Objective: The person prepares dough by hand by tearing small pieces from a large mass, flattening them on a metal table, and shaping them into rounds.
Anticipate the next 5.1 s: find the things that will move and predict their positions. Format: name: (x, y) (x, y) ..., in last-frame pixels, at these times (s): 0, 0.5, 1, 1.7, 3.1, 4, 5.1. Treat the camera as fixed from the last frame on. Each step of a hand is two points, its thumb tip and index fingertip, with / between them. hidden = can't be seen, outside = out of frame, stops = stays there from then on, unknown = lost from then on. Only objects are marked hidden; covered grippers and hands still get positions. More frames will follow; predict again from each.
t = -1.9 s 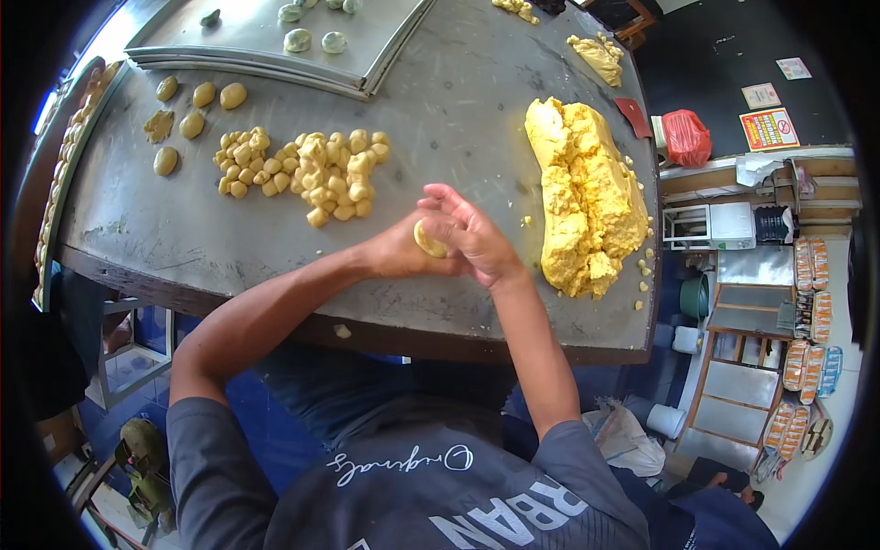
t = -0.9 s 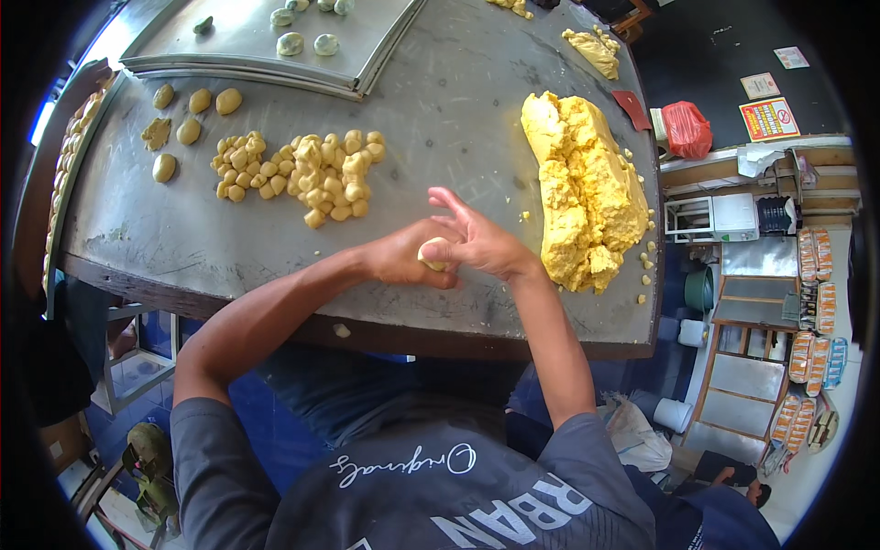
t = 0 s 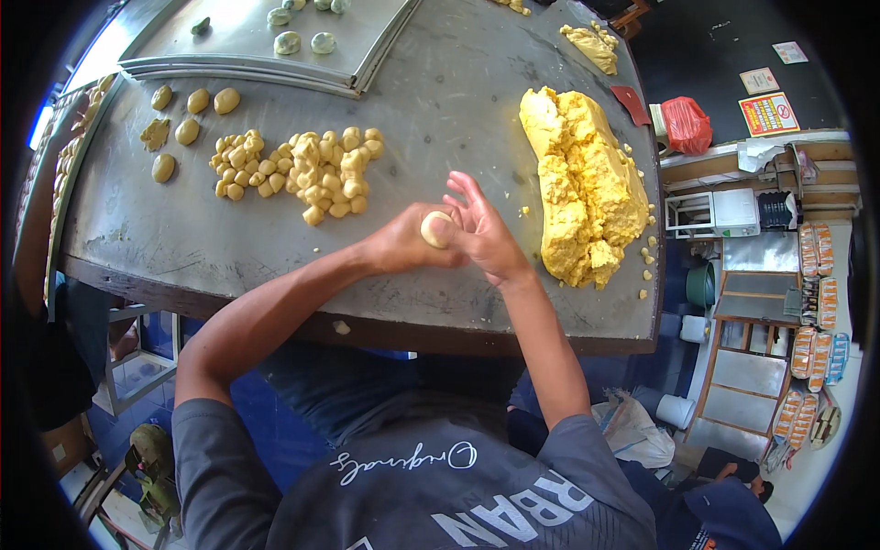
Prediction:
left hand: (467, 261)/(455, 242) (459, 261)/(458, 236) (453, 270)/(454, 245) (436, 175)/(438, 230) (449, 202)/(444, 237) (437, 242)/(429, 207) (364, 129)/(386, 144)
right hand: (436, 222)/(451, 175) (454, 240)/(453, 179) (430, 230)/(434, 190) (420, 233)/(433, 182) (422, 239)/(450, 173) (493, 229)/(501, 197) (380, 194)/(424, 149)

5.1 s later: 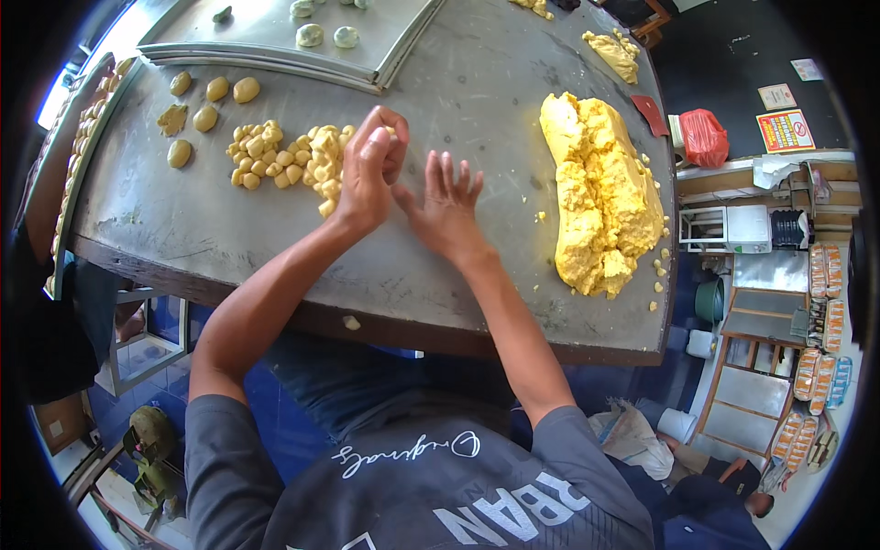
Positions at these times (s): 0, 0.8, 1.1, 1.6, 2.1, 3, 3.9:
round filled dough ball: hidden hidden (437, 236) (438, 234) (456, 214) (444, 225) (475, 221)
left hand: (381, 128)/(402, 143) (378, 122)/(398, 137) (385, 126)/(402, 139) (403, 140)/(409, 161) (465, 234)/(462, 212) (455, 215)/(489, 223) (476, 234)/(494, 231)
right hand: (394, 192)/(440, 150) (406, 187)/(452, 152) (412, 244)/(441, 184) (428, 246)/(439, 201) (432, 231)/(463, 188) (438, 252)/(446, 196) (454, 243)/(461, 195)

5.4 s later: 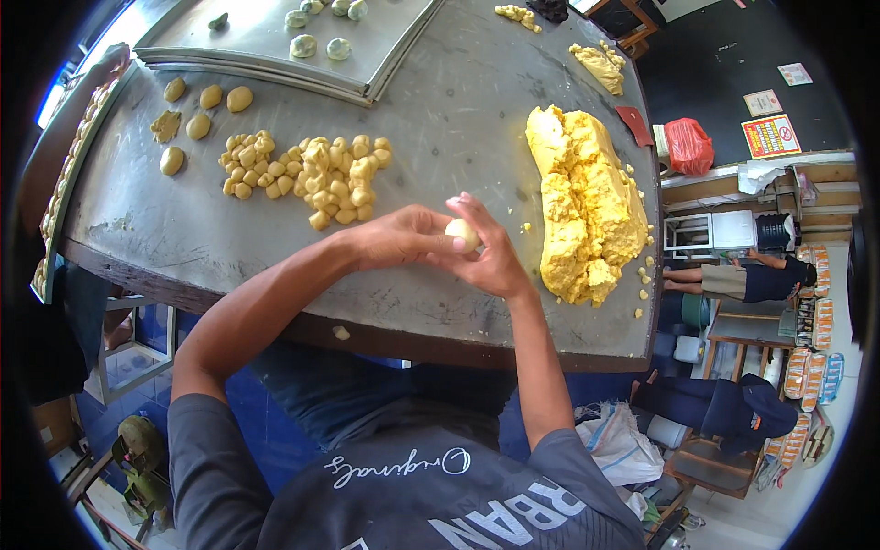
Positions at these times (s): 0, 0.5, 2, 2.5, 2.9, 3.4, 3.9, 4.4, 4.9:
round filled dough ball: (462, 235) (456, 236) (463, 240) (465, 243) (464, 234) (464, 236) (455, 225) (408, 176) (187, 176)
left hand: (465, 245)/(476, 245) (466, 250)/(472, 250) (465, 251)/(475, 244) (463, 257)/(472, 249) (468, 245)/(477, 235) (464, 250)/(473, 238) (457, 211)/(469, 228) (417, 177)/(419, 168) (198, 181)/(193, 156)
right hand: (442, 250)/(452, 199) (441, 254)/(445, 206) (441, 253)/(456, 199) (438, 257)/(451, 200) (441, 246)/(467, 191) (443, 248)/(462, 196) (441, 251)/(489, 189) (496, 289)/(542, 243) (480, 298)/(520, 247)

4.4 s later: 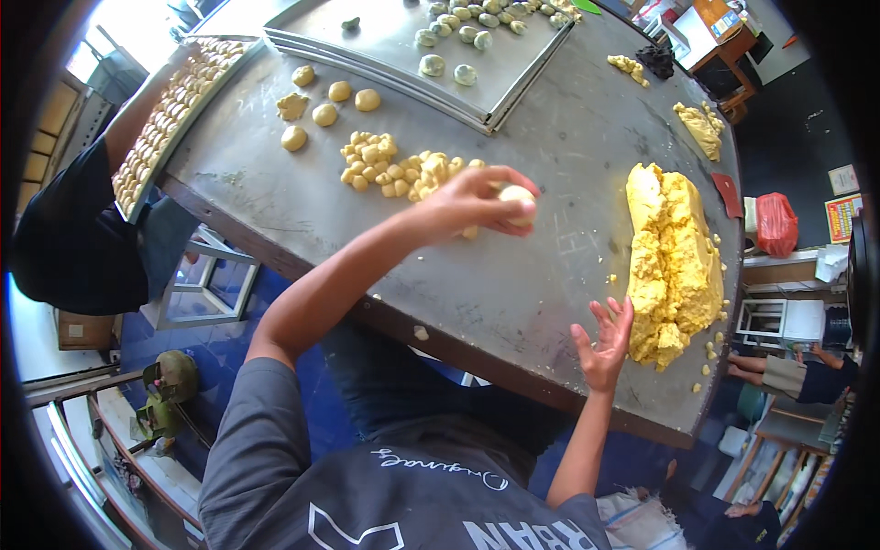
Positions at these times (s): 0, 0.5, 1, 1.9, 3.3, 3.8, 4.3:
round filled dough ball: (516, 205) (307, 155) (328, 156) stops
left hand: (524, 207)/(527, 200) (317, 163)/(315, 139) (312, 148)/(322, 108) (367, 128)/(363, 125) (514, 259)/(499, 246) (576, 240)/(593, 202) (557, 236)/(575, 198)
right hand: (572, 329)/(623, 295) (555, 335)/(603, 295) (562, 334)/(603, 303) (559, 332)/(580, 306) (562, 330)/(584, 306) (576, 331)/(615, 309) (580, 332)/(620, 313)

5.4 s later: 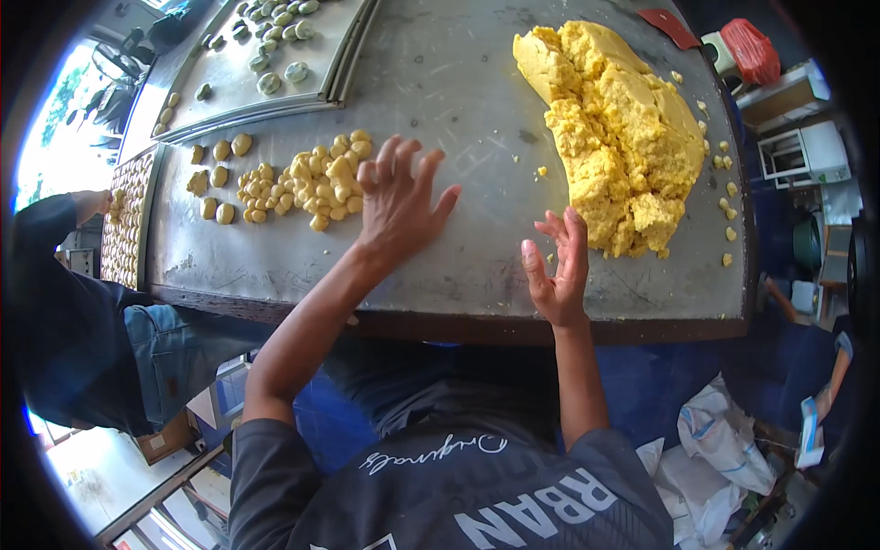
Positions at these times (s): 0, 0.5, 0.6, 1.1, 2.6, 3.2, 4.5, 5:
left hand: (451, 185)/(438, 148) (454, 170)/(443, 139) (448, 167)/(440, 139) (458, 169)/(454, 148) (445, 170)/(438, 153) (447, 156)/(433, 134) (459, 184)/(448, 155) (394, 232)/(430, 226)
right hand: (527, 247)/(562, 208) (526, 246)/(560, 207) (528, 246)/(563, 206) (527, 245)/(560, 207) (520, 245)/(551, 207) (522, 245)/(558, 203) (521, 244)/(555, 203) (516, 246)/(542, 206)

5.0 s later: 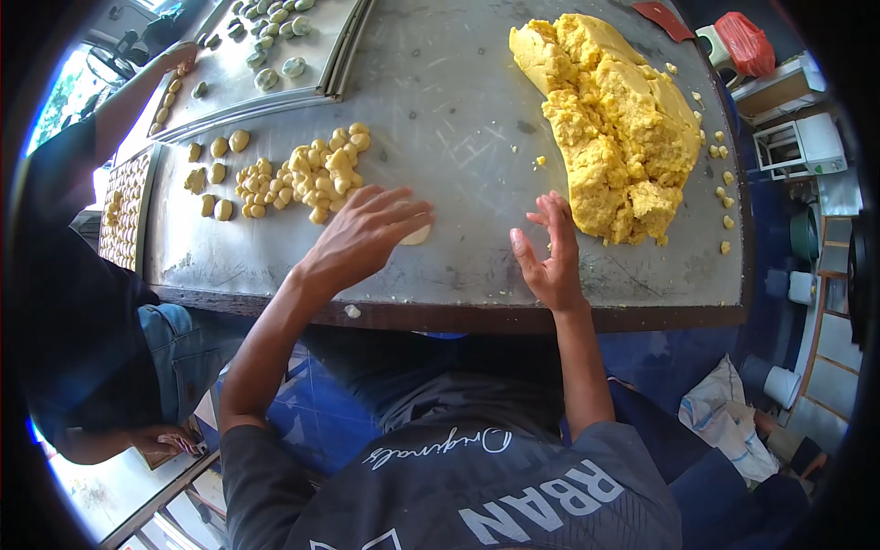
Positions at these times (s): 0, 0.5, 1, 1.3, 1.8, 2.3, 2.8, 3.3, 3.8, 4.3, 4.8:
small pale dough piece: (415, 232) (411, 232) (411, 238) (399, 250) (382, 267) (374, 277) (376, 270) (389, 265) (395, 283) (396, 267) (411, 251)
left hand: (392, 225)/(428, 217) (416, 223)/(418, 215) (405, 214)/(411, 202) (399, 218)/(409, 213) (433, 265)/(436, 246) (435, 273)/(439, 255) (436, 266)/(434, 258) (436, 264)/(427, 260) (433, 282)/(434, 266) (442, 272)/(438, 253) (468, 260)/(437, 261)
right hand: (514, 235)/(540, 194) (514, 237)/(527, 205) (442, 248)/(445, 219) (428, 252)/(422, 245) (400, 262)/(394, 241) (399, 275)/(383, 245) (406, 261)/(387, 227) (410, 264)/(408, 253) (408, 277)/(407, 268) (409, 264)/(401, 237) (438, 227)/(445, 155)

